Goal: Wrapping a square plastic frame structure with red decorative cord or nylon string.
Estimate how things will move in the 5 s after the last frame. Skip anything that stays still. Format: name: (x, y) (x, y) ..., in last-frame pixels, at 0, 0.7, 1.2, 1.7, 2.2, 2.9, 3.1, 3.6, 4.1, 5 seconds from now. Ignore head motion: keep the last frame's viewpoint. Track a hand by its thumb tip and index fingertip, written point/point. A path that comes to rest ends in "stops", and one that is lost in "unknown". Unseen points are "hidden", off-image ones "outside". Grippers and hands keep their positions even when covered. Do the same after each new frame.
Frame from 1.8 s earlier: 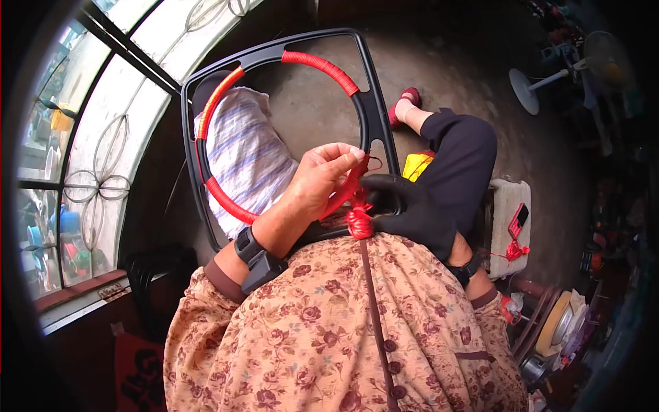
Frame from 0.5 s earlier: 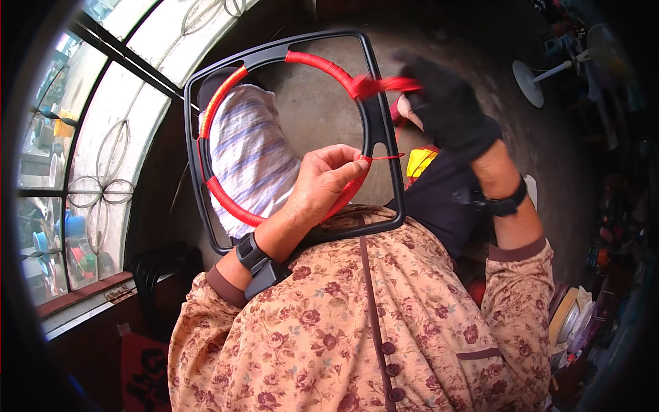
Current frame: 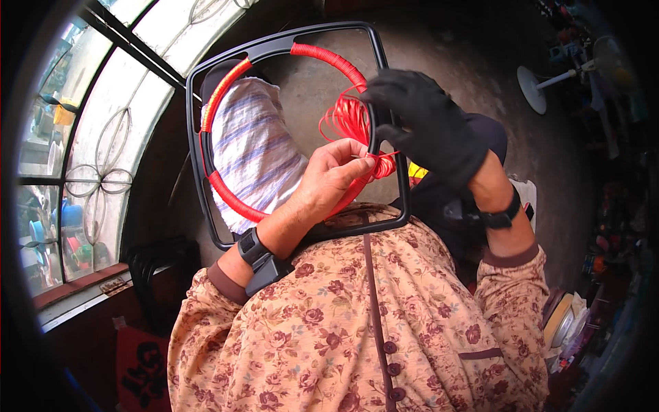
bundle of red nylon cord: (357, 129) (376, 184) (463, 160) (561, 173) (347, 97) (375, 184) (407, 164) (558, 173) (383, 88) (387, 169)
left hand: (372, 162)/(374, 160) (369, 152)/(370, 152) (368, 150)/(373, 157) (367, 145)/(373, 149) (363, 155)/(362, 156) (369, 149)/(378, 150) (369, 145)/(373, 151) (369, 150)/(374, 154) (365, 149)/(365, 150) (364, 143)/(368, 151)
right hand: (389, 126)/(370, 94) (395, 185)/(385, 166) (471, 147)/(459, 129) (559, 157)/(553, 143) (394, 93)/(379, 71) (396, 186)/(385, 160) (402, 171)/(397, 149) (565, 172)/(555, 154) (406, 102)/(398, 59) (403, 178)/(402, 164)

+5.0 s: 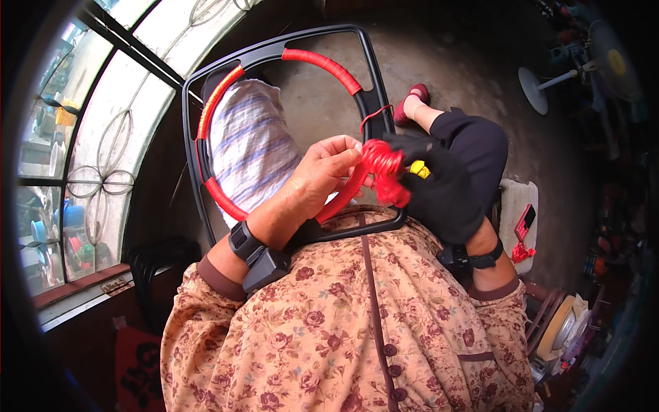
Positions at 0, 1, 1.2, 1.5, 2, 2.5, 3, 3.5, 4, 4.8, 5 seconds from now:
bundle of red nylon cord: (384, 171) (364, 78) (348, 83) (373, 171) (446, 158) (523, 138) (344, 86) (367, 179) (521, 162) (327, 107) (372, 167)
right hand: (400, 180)/(399, 166) (395, 89)/(387, 71) (349, 119)/(341, 114) (403, 141)/(390, 114) (437, 157)/(433, 144) (503, 173)/(513, 151) (345, 127)/(329, 119) (387, 178)/(379, 159) (516, 154)/(507, 141) (349, 128)/(334, 118) (396, 145)/(382, 118)

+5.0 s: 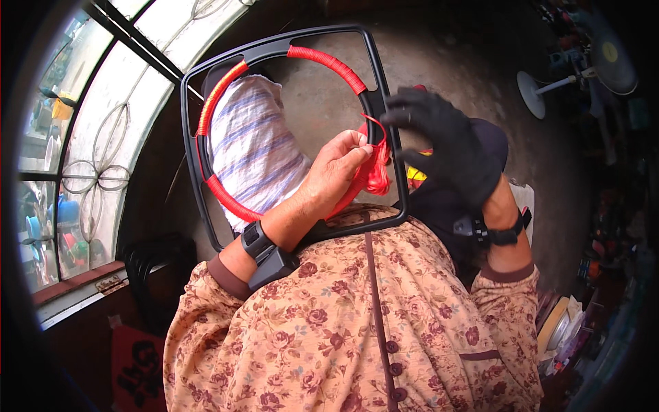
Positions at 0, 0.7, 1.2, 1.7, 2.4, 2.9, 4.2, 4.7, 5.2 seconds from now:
bundle of red nylon cord: (378, 168) (508, 172) (508, 108) (354, 85) (385, 168) (522, 183) hidden (395, 168) (425, 150)
left hand: (368, 145)/(372, 144) (368, 144)/(371, 150) (370, 145)/(370, 150) (370, 152)/(368, 143) (375, 145)/(376, 151) (372, 154)/(374, 161) (375, 156)/(372, 148) (375, 143)/(376, 149) (368, 148)/(372, 155)
right hand: (404, 147)/(391, 119) (479, 171)/(480, 146) (470, 103)/(472, 77) (355, 134)/(351, 128) (407, 165)/(400, 152) (522, 158)/(514, 150) (351, 130)/(339, 120) (398, 172)/(394, 136) (433, 147)/(426, 134)

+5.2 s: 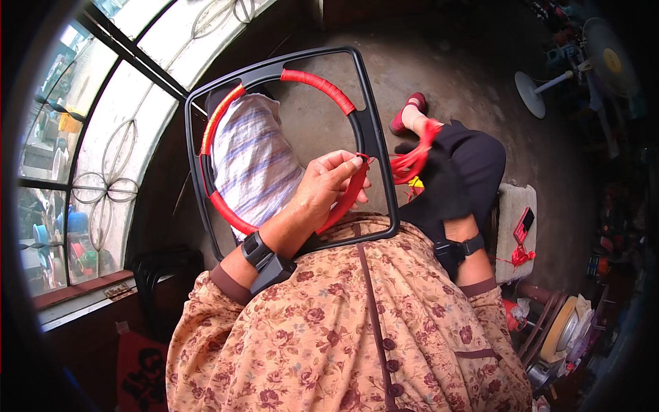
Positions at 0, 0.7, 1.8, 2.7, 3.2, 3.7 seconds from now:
black square plastic frame with red-wrapped ring: (285, 154) (286, 152) (292, 140) (292, 148) (288, 148) (284, 147)
bundle of red nylon cord: (414, 157) (495, 170) (352, 143) (414, 181) (493, 167) (423, 178)
left hand: (357, 158)/(361, 164) (353, 149)/(354, 155) (335, 139)/(358, 156) (357, 159)/(360, 162) (357, 157)/(361, 163) (347, 143)/(359, 158)
right hand: (421, 153)/(414, 140) (484, 169)/(487, 163) (385, 119)/(381, 94) (425, 185)/(423, 173) (487, 159)/(481, 151) (406, 173)/(402, 169)

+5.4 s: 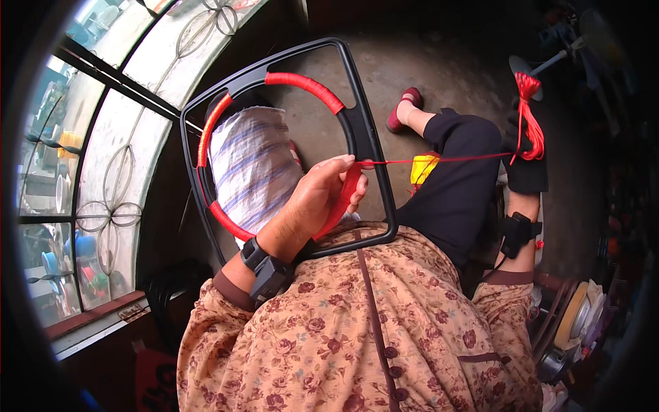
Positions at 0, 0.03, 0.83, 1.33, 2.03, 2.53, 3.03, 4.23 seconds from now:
bundle of red nylon cord: (529, 118) (535, 128) (345, 124) (325, 144) (335, 129) (446, 142) (442, 190) (409, 185)
left hand: (353, 156)/(363, 169) (354, 156)/(365, 170) (337, 137)/(369, 176) (338, 141)/(349, 200) (344, 155)/(372, 179) (360, 160)/(363, 178) (380, 166)/(372, 177) (352, 159)/(359, 168)
right hand: (492, 150)/(492, 134) (501, 157)/(501, 140) (351, 140)/(324, 121) (378, 129)/(363, 138) (376, 146)/(367, 144) (472, 122)/(454, 114) (419, 190)/(419, 161) (387, 175)/(391, 170)

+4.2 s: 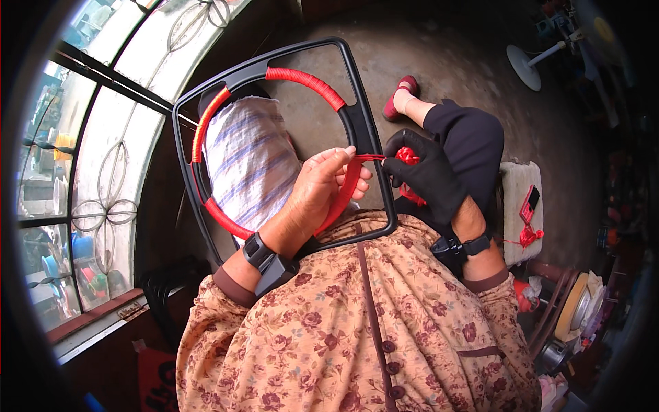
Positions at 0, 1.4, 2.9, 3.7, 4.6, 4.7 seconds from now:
black square plastic frame with red-wrapped ring: (275, 154) (288, 149) (272, 156) stops
bundle of red nylon cord: (409, 173) (483, 174) (328, 138) (355, 125) (409, 177) (416, 175)
left hand: (350, 148)/(357, 158) (373, 161)/(361, 164) (308, 140)/(310, 137) (334, 143)/(333, 139) stops
right hand: (386, 164)/(390, 159) (509, 154)/(494, 149) (365, 150)/(369, 104) (355, 142)/(355, 121) (393, 159)/(388, 161) (396, 158)/(392, 162)

